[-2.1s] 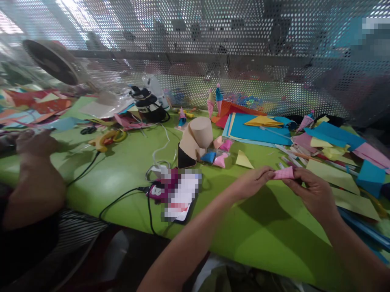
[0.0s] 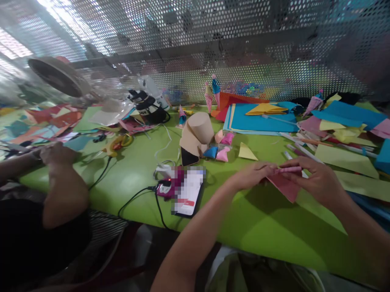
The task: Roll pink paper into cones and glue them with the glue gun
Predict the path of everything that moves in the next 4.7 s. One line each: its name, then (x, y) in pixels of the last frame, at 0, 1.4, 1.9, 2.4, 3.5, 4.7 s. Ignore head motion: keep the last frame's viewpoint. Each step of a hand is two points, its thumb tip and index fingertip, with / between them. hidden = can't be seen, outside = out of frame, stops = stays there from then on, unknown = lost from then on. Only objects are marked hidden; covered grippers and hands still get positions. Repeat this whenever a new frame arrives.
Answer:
left hand: (276, 165)/(277, 175) (276, 166)/(274, 176) (276, 170)/(275, 174) (276, 170)/(275, 174) (275, 170)/(274, 175) (277, 174)/(277, 175)

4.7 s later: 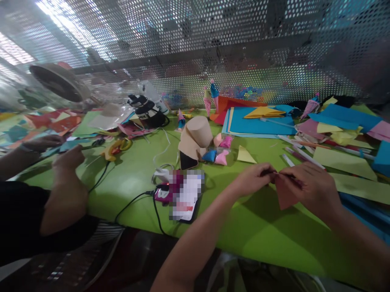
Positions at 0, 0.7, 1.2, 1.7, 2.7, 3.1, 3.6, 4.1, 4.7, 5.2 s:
pink paper cone: (285, 191) (286, 192) (283, 190) (281, 190) (278, 185) (278, 183) (284, 183) (284, 182) (281, 158) (288, 161)
left hand: (276, 177)/(276, 179) (274, 175)/(274, 180) (271, 175)/(272, 178) (270, 174)/(271, 177) (270, 169)/(268, 174) (272, 168)/(271, 172) (270, 169)/(271, 172) (274, 169)/(270, 172) (260, 155)/(257, 159) (271, 161)/(265, 163)
right hand: (283, 176)/(281, 176) (282, 177)/(279, 175) (279, 178)/(278, 175) (279, 179)/(276, 175) (279, 177)/(275, 170) (276, 175)/(274, 171) (278, 177)/(276, 172) (278, 177)/(274, 174) (295, 169)/(297, 154) (295, 162)/(295, 163)

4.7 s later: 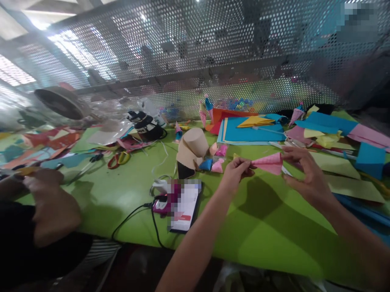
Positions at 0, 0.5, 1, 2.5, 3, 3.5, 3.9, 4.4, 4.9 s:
pink paper cone: (271, 163) (277, 165) (280, 168) (276, 171) (276, 171) (282, 165) (281, 166) (271, 175) (270, 175)
left hand: (252, 161)/(249, 165) (262, 166)/(257, 168) (267, 173)/(262, 173) (272, 176)/(268, 182) (274, 176)/(269, 182) (263, 169)/(261, 173) (264, 171)/(262, 175) (271, 183)/(268, 180) (271, 183)/(266, 182)
right hand: (283, 172)/(283, 159) (283, 165)/(283, 166) (287, 162)/(284, 168) (276, 173)/(279, 174) (277, 171)/(276, 174) (287, 163)/(281, 164) (286, 164)/(283, 167) (272, 178)/(271, 178) (273, 178)/(271, 178)

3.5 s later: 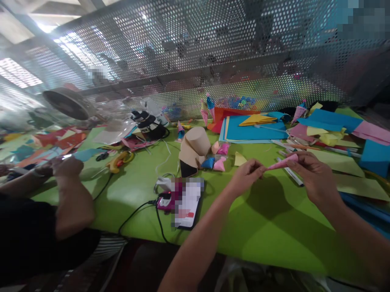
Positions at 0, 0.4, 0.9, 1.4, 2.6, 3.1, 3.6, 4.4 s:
pink paper cone: (284, 163) (283, 164) (273, 173) (272, 173) (270, 175) stops
left hand: (265, 167)/(262, 171) (266, 169)/(264, 173) (272, 181)/(270, 178) (273, 181)/(268, 180) (273, 183)/(270, 180) stops
right hand: (289, 161)/(283, 162) (288, 161)/(284, 165) (274, 175)/(272, 176) (275, 176)/(273, 176) (277, 178)/(275, 178) (278, 178)/(275, 171) (277, 179)/(276, 179) (277, 180)/(273, 179)

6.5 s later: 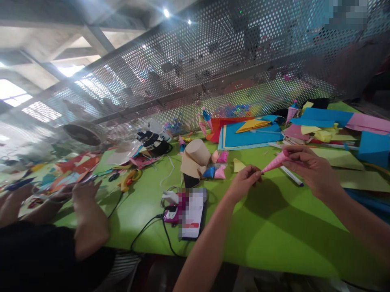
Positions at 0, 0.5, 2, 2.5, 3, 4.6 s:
pink paper cone: (275, 162) (275, 163) (273, 166) (270, 170) (270, 170) (265, 167)
left hand: (262, 172)/(260, 176) (263, 175)/(262, 178) (263, 174)/(264, 177) (271, 181)/(271, 168) (271, 178)/(272, 178) (258, 167)/(258, 178)
right hand: (284, 162)/(285, 163) (284, 162)/(285, 163) (283, 163)/(282, 165) (277, 169)/(277, 171) (275, 170)/(273, 170) (290, 172)/(283, 168)

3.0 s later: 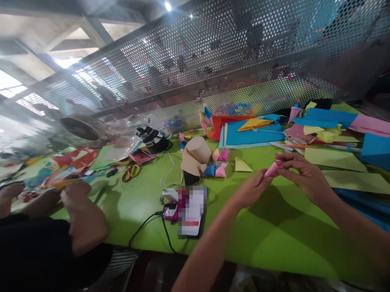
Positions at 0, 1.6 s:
left hand: (273, 177)/(274, 178) (260, 166)/(259, 178)
right hand: (278, 169)/(276, 170) (294, 172)/(287, 168)

